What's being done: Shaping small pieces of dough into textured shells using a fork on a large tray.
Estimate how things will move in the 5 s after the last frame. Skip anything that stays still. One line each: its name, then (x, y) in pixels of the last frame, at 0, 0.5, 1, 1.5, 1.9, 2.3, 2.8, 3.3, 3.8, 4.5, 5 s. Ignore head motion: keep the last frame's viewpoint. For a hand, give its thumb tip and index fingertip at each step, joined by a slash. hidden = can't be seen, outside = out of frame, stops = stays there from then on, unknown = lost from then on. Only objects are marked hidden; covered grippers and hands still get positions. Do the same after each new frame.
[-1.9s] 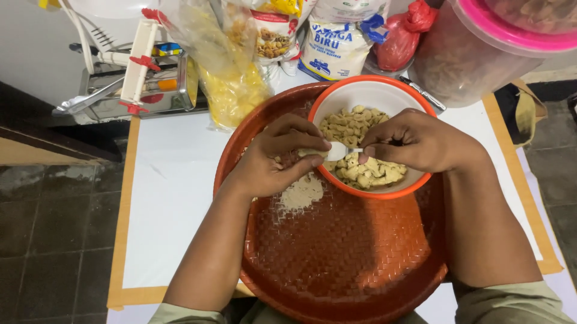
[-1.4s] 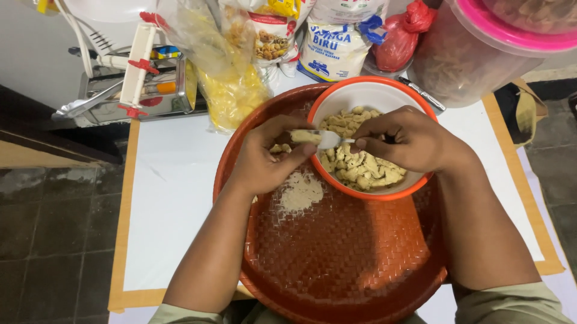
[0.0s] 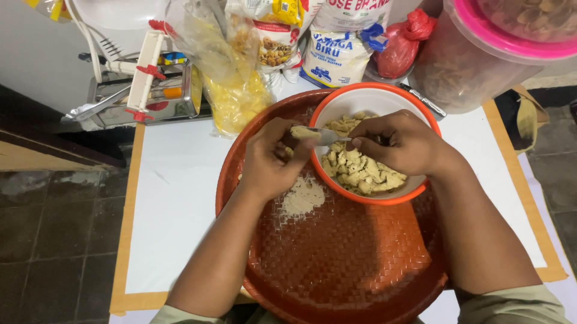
metal fork: (338, 138) (343, 147) (344, 148) (343, 138) (339, 139) (336, 137) (339, 139) (335, 143) (325, 139) stops
small piece of dough: (304, 132) (312, 146) (317, 148) (312, 135) (310, 137) (308, 137) (310, 138) (299, 137) (287, 130) (290, 134) (287, 134)
left hand: (316, 136)/(303, 129) (315, 151)/(313, 133) (308, 150)/(312, 140) (300, 140)/(306, 122) (296, 131)/(307, 126) (296, 132)/(302, 122) (309, 135)/(310, 125) (320, 149)/(308, 126) (307, 134)/(321, 157) (277, 123)/(312, 144) (264, 121)/(311, 146)
right hand: (355, 142)/(350, 145) (358, 147)/(352, 153) (359, 150)/(352, 152) (361, 144)/(353, 145) (356, 142)/(352, 140) (353, 143)/(348, 133) (357, 144)/(351, 141) (349, 147)/(342, 145) (343, 145)/(335, 143) (338, 146)/(328, 144) (338, 148)/(331, 139)

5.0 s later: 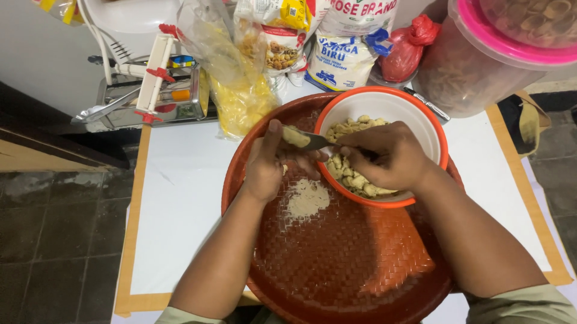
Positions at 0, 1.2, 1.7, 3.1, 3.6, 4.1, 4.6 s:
metal fork: (328, 143) (334, 155) (332, 149) (321, 144) (325, 136) (337, 121) (337, 120)
small piece of dough: (295, 137) (299, 153) (299, 142) (291, 138) (297, 126) (310, 102) (311, 99)
left hand: (273, 124)/(318, 148) (319, 163)/(309, 147) (321, 165)/(307, 131) (276, 123)/(316, 148) (257, 123)/(318, 149) (314, 140)/(291, 96) (328, 143)/(322, 116)
right hand: (344, 150)/(338, 142) (350, 155)/(343, 160) (349, 152)/(340, 150) (336, 151)/(326, 145) (346, 145)/(333, 142) (353, 132)/(344, 134) (352, 133)/(343, 134)

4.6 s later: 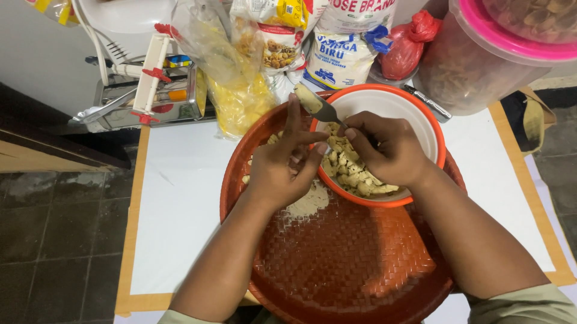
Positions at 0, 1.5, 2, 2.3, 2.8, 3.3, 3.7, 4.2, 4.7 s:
metal fork: (335, 120) (336, 116) (341, 126) (342, 127) (342, 129) (340, 131) stops
small piece of dough: (308, 99) (310, 95) (310, 108) (312, 110) (309, 112) (305, 114) (308, 116) (308, 117) (303, 116)
left hand: (326, 143)/(319, 116) (326, 152)/(335, 118) (323, 148)/(334, 113) (320, 147)/(333, 114) (311, 143)/(325, 113) (310, 136)/(319, 114) (318, 141)/(327, 125) (307, 140)/(325, 121) (310, 131)/(316, 116)
right hand: (351, 132)/(342, 133) (353, 134)/(342, 137) (356, 138)/(348, 142) (358, 138)/(348, 147) (359, 141)/(346, 149) (360, 142)/(345, 147) (359, 145)/(344, 153) (360, 146)/(348, 156) (359, 146)/(348, 156)

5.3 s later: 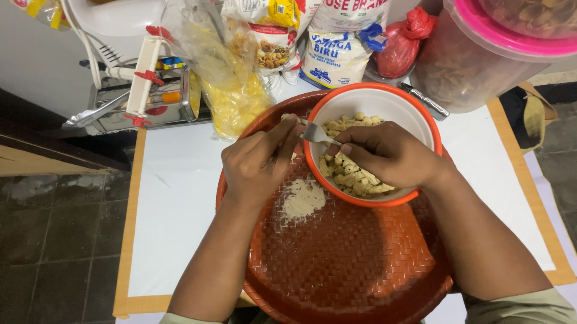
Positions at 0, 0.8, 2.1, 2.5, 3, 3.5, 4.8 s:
small piece of dough: (288, 118) (286, 117) (284, 113) (279, 114) (278, 116) (277, 118) (275, 122)
left hand: (296, 124)/(297, 121) (287, 120)/(284, 115) (284, 118)/(283, 113) (274, 121)/(276, 112) (272, 118)/(273, 109) (263, 120)/(274, 115) (276, 128)/(285, 116)
right hand: (346, 146)/(333, 153) (341, 148)/(326, 152) (337, 149)/(325, 141) (337, 148)/(325, 144) (335, 149)/(325, 144) (338, 148)/(328, 141) (341, 149)/(329, 147)

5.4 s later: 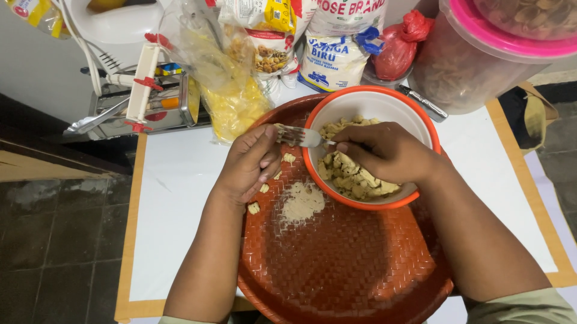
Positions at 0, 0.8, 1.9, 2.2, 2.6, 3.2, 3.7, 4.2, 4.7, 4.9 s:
metal fork: (322, 140) (323, 138) (335, 115) (334, 111) (375, 95) (409, 110) (437, 92) (376, 68) (370, 101) (373, 108)
small piece of dough: (273, 131) (277, 125) (261, 120) (252, 127) (269, 129) (301, 119) stops
left hand: (269, 130)/(278, 144) (272, 132)/(282, 123) (265, 125)/(259, 116) (255, 136)/(248, 126) (271, 137)/(268, 125) (293, 123)/(303, 117) (299, 109)/(301, 93) (359, 143)/(368, 135) (404, 316)/outside (413, 322)/outside
right hand: (343, 146)/(332, 148) (344, 139)/(334, 140) (350, 126)/(342, 123) (351, 126)/(344, 120) (386, 121)/(394, 94) (434, 126)/(428, 110) (442, 106)/(439, 101) (377, 87)/(374, 77) (389, 110)/(377, 102) (385, 117)/(372, 110)

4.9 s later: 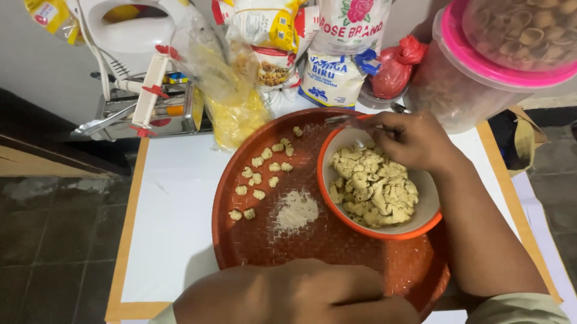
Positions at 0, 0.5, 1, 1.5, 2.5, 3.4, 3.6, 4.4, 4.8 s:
metal fork: (368, 124) (355, 149) (346, 147) (358, 142) (360, 150) (360, 151) (362, 150) (358, 158) (359, 158)
left hand: outside (359, 225)/(373, 214) (317, 140)/(312, 125) (318, 141)/(314, 124) (319, 144)/(321, 131) (314, 137)/(309, 125) (317, 141)/(313, 129) (322, 141)/(321, 127) (326, 143)/(324, 128)
right hand: (379, 133)/(366, 126) (357, 159)/(352, 152) (345, 171)/(345, 147) (367, 163)/(371, 153) (363, 163)/(362, 152) (363, 167)/(362, 155) (381, 167)/(374, 160) (370, 169)/(364, 155) (366, 172)/(364, 157)

